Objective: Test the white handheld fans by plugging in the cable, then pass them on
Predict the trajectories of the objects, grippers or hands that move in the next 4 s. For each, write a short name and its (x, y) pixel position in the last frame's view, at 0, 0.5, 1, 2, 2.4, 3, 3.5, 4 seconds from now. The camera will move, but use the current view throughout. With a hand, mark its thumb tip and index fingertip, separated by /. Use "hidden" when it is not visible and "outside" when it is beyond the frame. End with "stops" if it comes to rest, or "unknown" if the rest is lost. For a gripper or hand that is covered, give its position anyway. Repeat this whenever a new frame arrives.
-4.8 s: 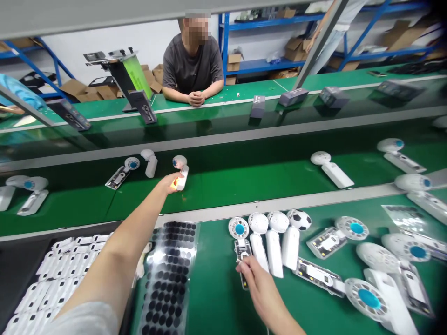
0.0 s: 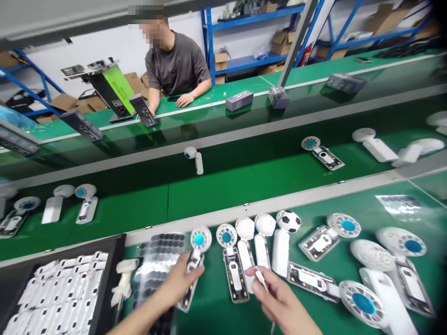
white charging cable: (260, 276) (265, 282) (271, 289) outside outside outside (236, 298) (231, 293)
white handheld fan: (196, 160) (205, 157) (200, 174) (190, 322) (196, 316) (149, 260) (355, 156) (355, 156)
white handheld fan: (87, 203) (87, 203) (87, 203) (87, 203) (87, 203) (87, 203) (87, 203) (143, 196)
left hand: (202, 267)/(198, 253) (201, 157)/(201, 161) (203, 164)/(205, 165) outside outside (160, 267)/(161, 257) (187, 180)/(180, 179) (157, 185)/(155, 188)

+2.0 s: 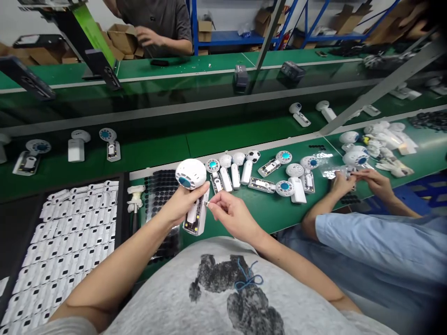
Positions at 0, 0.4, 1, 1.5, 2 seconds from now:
white charging cable: (209, 204) (205, 211) (225, 194) (221, 178) (218, 177)
white handheld fan: (193, 195) (195, 202) (158, 178) (294, 112) (294, 112)
white handheld fan: (110, 144) (110, 144) (110, 144) (110, 144) (149, 136)
left hand: (209, 183)/(209, 179) (201, 183)/(207, 187) (174, 162)/(171, 165) (181, 130)/(174, 130) (156, 131)/(155, 134)
right hand: (209, 204)/(211, 208) (206, 210)/(208, 215) (220, 190)/(220, 197) (221, 175)/(222, 185) (217, 174)/(219, 183)

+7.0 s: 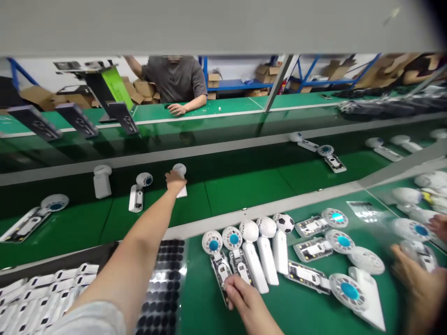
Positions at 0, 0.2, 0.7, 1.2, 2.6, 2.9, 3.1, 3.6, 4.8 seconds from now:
white charging cable: (228, 287) (236, 287) outside outside (200, 306) (201, 305) (222, 298) outside outside
white handheld fan: (180, 180) (180, 195) (204, 331) outside (203, 274) stops
white handheld fan: (139, 192) (139, 192) (139, 192) (139, 192) (139, 192) (183, 185) (182, 192) outside outside
left hand: (190, 181)/(180, 173) (178, 194)/(183, 194) (197, 275)/(221, 292) outside (186, 235)/(178, 230) (190, 176)/(186, 176) (187, 185)/(188, 186) (192, 295)/(211, 302) outside
right hand: (225, 283)/(227, 297) (234, 288)/(234, 305) outside outside (202, 305)/(204, 319) (203, 300)/(206, 314) (220, 296)/(224, 314) outside outside

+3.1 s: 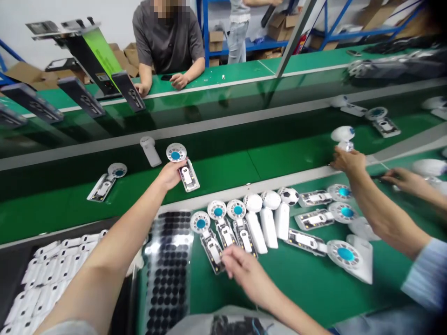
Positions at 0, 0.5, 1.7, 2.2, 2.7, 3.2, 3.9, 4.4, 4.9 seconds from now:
white charging cable: (223, 256) (220, 304) outside (312, 303) hidden hidden outside outside outside
white handheld fan: (184, 167) (202, 273) outside (298, 284) (293, 269) stops
white handheld fan: (150, 151) (150, 151) (150, 151) (150, 151) (191, 141) (216, 164) outside outside outside
left hand: (188, 161)/(190, 161) (195, 253)/(213, 259) outside (315, 288)/(306, 274) (205, 141)/(187, 136) (212, 161)/(221, 162) (281, 290)/(289, 283) (298, 319)/(289, 307) outside
right hand: (222, 254)/(225, 268) (223, 309)/(225, 315) outside (300, 301)/(303, 302) unknown

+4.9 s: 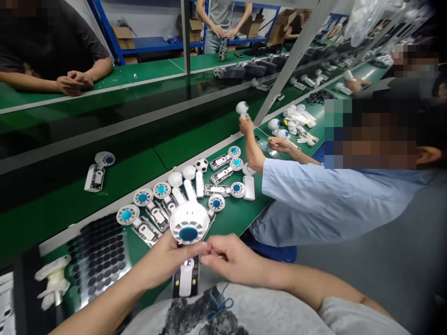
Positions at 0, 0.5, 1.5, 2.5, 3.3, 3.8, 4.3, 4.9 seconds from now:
white charging cable: (206, 251) (218, 208) (180, 203) (131, 331) (145, 284) (134, 300) (120, 314) outside
white handheld fan: (188, 249) (215, 174) (212, 170) (212, 170) (212, 170) (212, 170) (212, 170) hidden
white handheld fan: (99, 171) (99, 171) (143, 190) (145, 279) (90, 283) (110, 277) (108, 287) (132, 265)
left hand: (199, 243)/(198, 235) (222, 173)/(218, 169) (133, 166)/(141, 179) (116, 315)/(128, 275) (50, 311)/(63, 302) (80, 293)/(87, 287) (81, 294)/(85, 293) (49, 321)/(75, 298)
right hand: (210, 253)/(216, 258) (219, 206)/(223, 215) (182, 203)/(184, 211) outside (138, 295)/(146, 292) (128, 311)/(130, 304) (118, 316)/(117, 318) outside

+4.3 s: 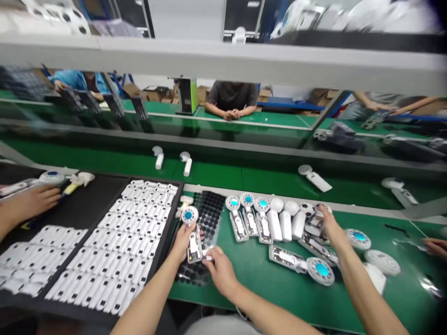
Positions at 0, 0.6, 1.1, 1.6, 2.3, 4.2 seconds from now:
white charging cable: (208, 258) (327, 257) (337, 265) (334, 266) (325, 260) (318, 247)
white handheld fan: (192, 234) (308, 255) (371, 289) (390, 305) (398, 314) (323, 176)
left hand: (198, 223)/(196, 224) (270, 218)/(279, 219) (289, 231)/(303, 230) (289, 233)/(302, 229) (288, 233)/(317, 242) (262, 152)/(256, 148)
right hand: (207, 258)/(205, 258) (305, 263)/(313, 272) (316, 269)/(328, 285) (315, 272)/(332, 291) (309, 268)/(319, 283) (339, 244)/(327, 239)

